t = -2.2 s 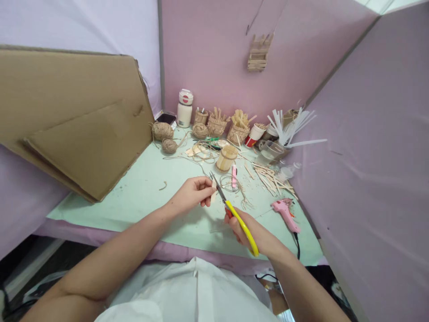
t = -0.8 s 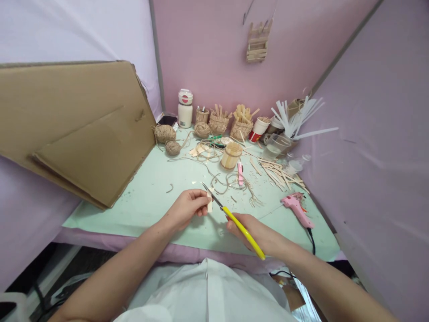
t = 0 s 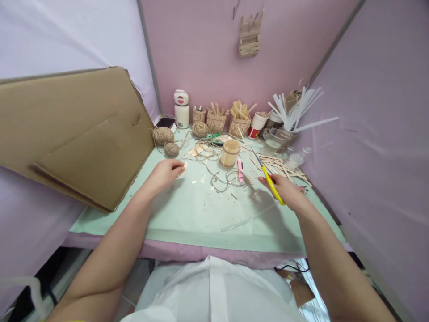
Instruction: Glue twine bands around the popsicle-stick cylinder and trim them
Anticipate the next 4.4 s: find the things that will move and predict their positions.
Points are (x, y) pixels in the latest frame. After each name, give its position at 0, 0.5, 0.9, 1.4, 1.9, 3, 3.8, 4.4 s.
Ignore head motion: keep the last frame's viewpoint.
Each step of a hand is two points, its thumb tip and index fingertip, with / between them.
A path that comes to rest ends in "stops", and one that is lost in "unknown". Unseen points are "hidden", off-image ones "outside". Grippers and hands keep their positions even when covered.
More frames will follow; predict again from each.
yellow-handled scissors: (267, 177) (257, 177) (251, 177) stops
small cut wood piece: (194, 182) (194, 182) hidden hidden hidden (204, 180) (193, 181) (191, 176)
small cut wood piece: (202, 181) (202, 181) (202, 181) (202, 181) hidden (207, 179) (213, 187) (216, 177)
left hand: (184, 168)/(185, 172) (190, 174)/(192, 172) (192, 183)/(195, 185) (191, 184)/(194, 187) (189, 186)/(193, 188) (207, 180)/(204, 182) (197, 175)/(195, 176) (191, 176)/(194, 175)

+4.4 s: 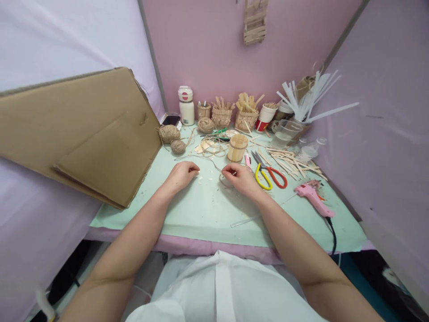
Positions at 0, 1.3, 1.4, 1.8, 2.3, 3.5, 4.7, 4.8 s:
small cut wood piece: (198, 172) (231, 158) (231, 160) (231, 161) (231, 161) (232, 162) (228, 169) (227, 168)
small cut wood piece: (223, 173) (237, 156) (236, 159) (234, 161) (234, 161) (236, 161) (231, 167) (230, 167)
left hand: (198, 172)/(201, 172) (235, 158)/(230, 155) (237, 160)/(231, 157) (237, 161)/(230, 158) (236, 161)/(228, 157) (236, 164)/(227, 155) (230, 162)/(228, 161) (229, 162)/(228, 161)
right hand: (224, 173)/(223, 176) (237, 155)/(236, 156) (236, 156)/(236, 158) (234, 159)/(234, 161) (233, 159)/(234, 161) (235, 160)/(234, 163) (231, 168)/(229, 166) (230, 168)/(228, 167)

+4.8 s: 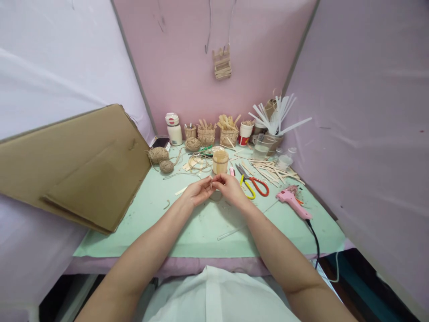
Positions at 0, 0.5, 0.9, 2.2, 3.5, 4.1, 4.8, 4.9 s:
pink hot glue gun: (292, 202) (290, 195) (290, 196) (248, 190) stops
left hand: (213, 178)/(212, 177) (211, 178)/(210, 175) (210, 178)/(210, 177) (217, 183)/(215, 181) stops
right hand: (214, 183)/(212, 182) (287, 194)/(291, 192) (287, 199)/(296, 203) (252, 188)/(242, 196) (250, 188)/(242, 200) stops

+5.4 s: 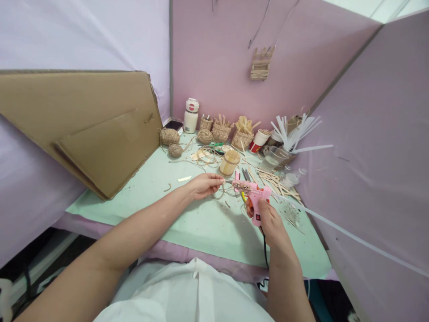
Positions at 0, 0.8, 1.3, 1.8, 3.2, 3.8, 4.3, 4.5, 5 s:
pink hot glue gun: (255, 198) (256, 198) (256, 198) (256, 198) (256, 198) (255, 199) (255, 198) (256, 199) (298, 209)
small cut wood piece: (223, 182) (223, 182) (224, 182) (223, 182) (223, 181) (222, 180) (223, 180) (223, 178) (218, 175)
left hand: (227, 182)/(224, 180) (228, 183)/(225, 181) (228, 183)/(225, 181) (228, 183)/(225, 181) (227, 182)/(224, 180) (226, 180)/(223, 179) (226, 181)/(223, 179) (225, 179)/(222, 177) (220, 174)/(219, 172)
right hand: (259, 196)/(247, 207) (259, 196)/(248, 207) (260, 196)/(248, 207) (260, 197)/(248, 209) (259, 198)/(248, 210) (257, 199)/(248, 212) (257, 198)/(248, 211) (255, 199)/(249, 214) (293, 210)/(293, 214)

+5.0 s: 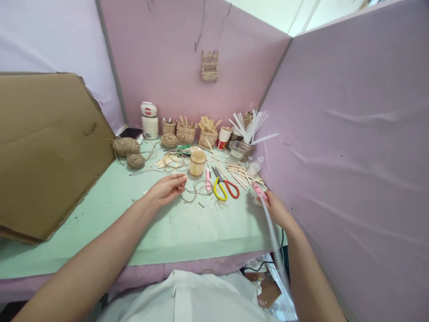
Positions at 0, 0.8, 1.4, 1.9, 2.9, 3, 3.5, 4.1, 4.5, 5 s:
small cut wood piece: (185, 180) (183, 181) (188, 180) (193, 184) stops
small cut wood piece: hidden (185, 181) (196, 179) (196, 184) stops
left hand: (188, 179)/(186, 177) (185, 174)/(184, 173) (191, 177)/(187, 178) (195, 182)/(192, 184) stops
right hand: (257, 196)/(259, 199) (190, 181)/(186, 183) (196, 180)/(195, 183) (197, 182)/(197, 183) (196, 183)/(197, 186) stops

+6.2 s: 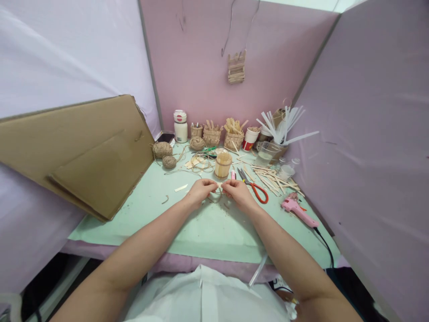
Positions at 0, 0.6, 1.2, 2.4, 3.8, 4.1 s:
right hand: (222, 185)/(223, 188) (221, 186)/(223, 189) (221, 187)/(224, 190) (221, 187)/(223, 190) (224, 180)/(223, 187) (235, 170)/(230, 177)

